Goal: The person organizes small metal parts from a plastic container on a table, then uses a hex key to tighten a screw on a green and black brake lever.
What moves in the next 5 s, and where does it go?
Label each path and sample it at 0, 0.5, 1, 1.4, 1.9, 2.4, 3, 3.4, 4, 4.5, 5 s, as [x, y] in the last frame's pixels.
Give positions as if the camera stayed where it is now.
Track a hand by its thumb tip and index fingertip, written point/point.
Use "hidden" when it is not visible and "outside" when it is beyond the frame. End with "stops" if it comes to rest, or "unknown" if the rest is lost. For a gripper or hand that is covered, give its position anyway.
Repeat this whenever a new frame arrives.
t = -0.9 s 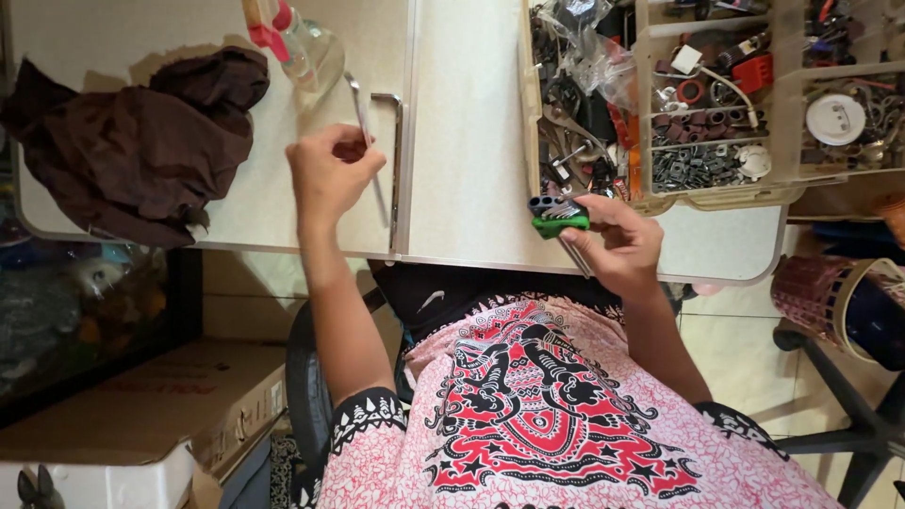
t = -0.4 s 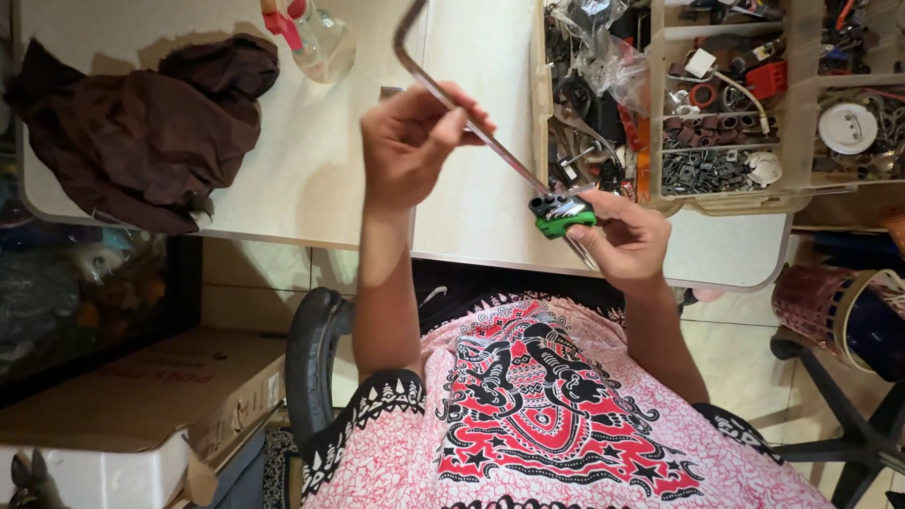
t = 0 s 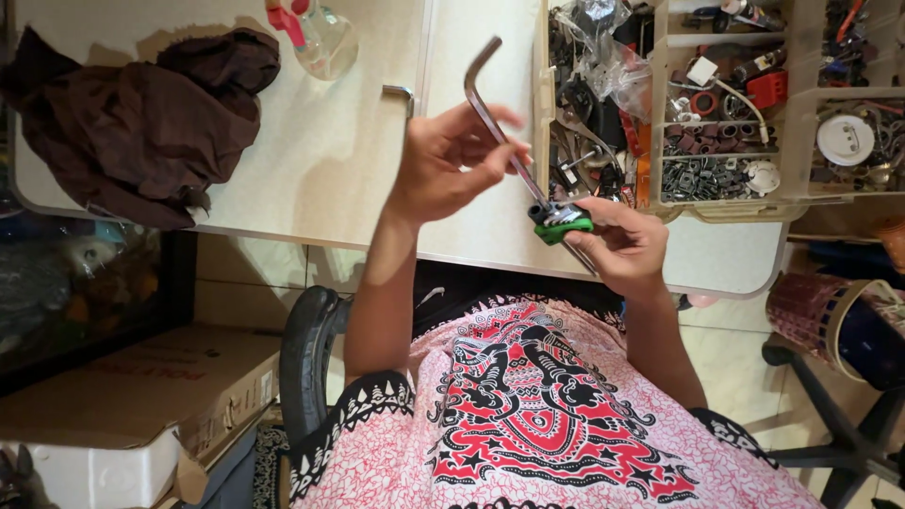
silver hex key: [509, 148] [540, 203] hidden hidden hidden hidden hidden hidden hidden hidden hidden
large silver hex key: [409, 107] [409, 107] [403, 154] [414, 126] [473, 97] [513, 120] [574, 178] hidden hidden hidden hidden
green holder with hex key set: [564, 225] [556, 218] [543, 216] [564, 222] [574, 224] [577, 232] [584, 231] [594, 202] [579, 79] [572, 97] [571, 93]
plastic toolbox with fold-out trays: [714, 106] [714, 106] [714, 106] [714, 106] [714, 106] [714, 106] [714, 106] [714, 106] [714, 106] [663, 117] [704, 108]
left hand: [507, 149]/[518, 118] [516, 181]/[525, 147] [411, 161]/[388, 138] [415, 127]/[425, 122] [473, 109]/[487, 85] [508, 135]/[520, 118] [529, 111]/[540, 63] [599, 193]/[609, 129] [577, 40]/outside [584, 58]/[570, 32] [546, 37]/[533, 12]
right hand: [572, 235]/[578, 203] [560, 232]/[571, 196] [552, 225]/[558, 191] [573, 226]/[580, 194] [584, 229]/[591, 196] [589, 236]/[597, 204] [592, 238]/[603, 206] [594, 213]/[623, 175] [789, 252]/[800, 263] [750, 220]/[727, 217] [834, 223]/[858, 208]

